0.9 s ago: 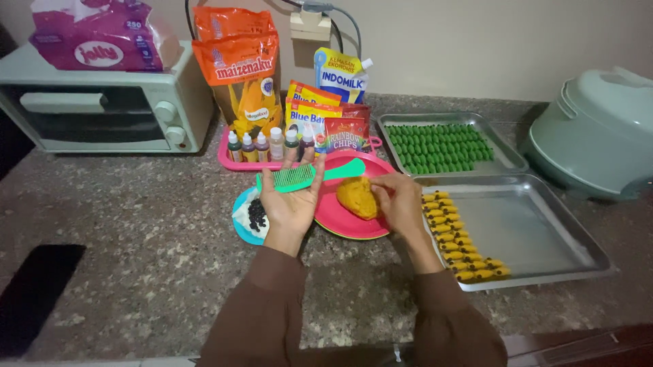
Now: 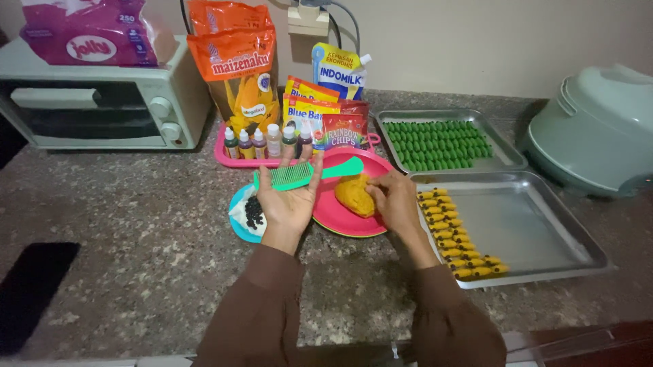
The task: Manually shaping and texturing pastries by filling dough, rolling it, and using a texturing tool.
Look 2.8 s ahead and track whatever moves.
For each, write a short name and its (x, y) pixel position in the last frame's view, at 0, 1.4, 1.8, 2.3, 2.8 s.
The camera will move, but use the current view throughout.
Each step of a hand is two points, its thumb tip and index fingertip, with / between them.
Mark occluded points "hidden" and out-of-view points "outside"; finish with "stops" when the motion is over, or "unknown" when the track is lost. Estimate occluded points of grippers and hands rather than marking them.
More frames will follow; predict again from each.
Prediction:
green plastic comb: (307, 174) (305, 173) (318, 179) (330, 181) (318, 178)
small piece of yellow dough: hidden hidden (342, 188) (312, 203) hidden
left hand: (260, 164)/(291, 148) (258, 164)/(288, 147) (276, 163)/(304, 151) (283, 163)/(317, 152) (277, 163)/(308, 147)
right hand: (367, 187)/(368, 180) (365, 182)/(368, 177) (349, 186)/(350, 176) (312, 210)/(308, 196) (298, 200)/(294, 195)

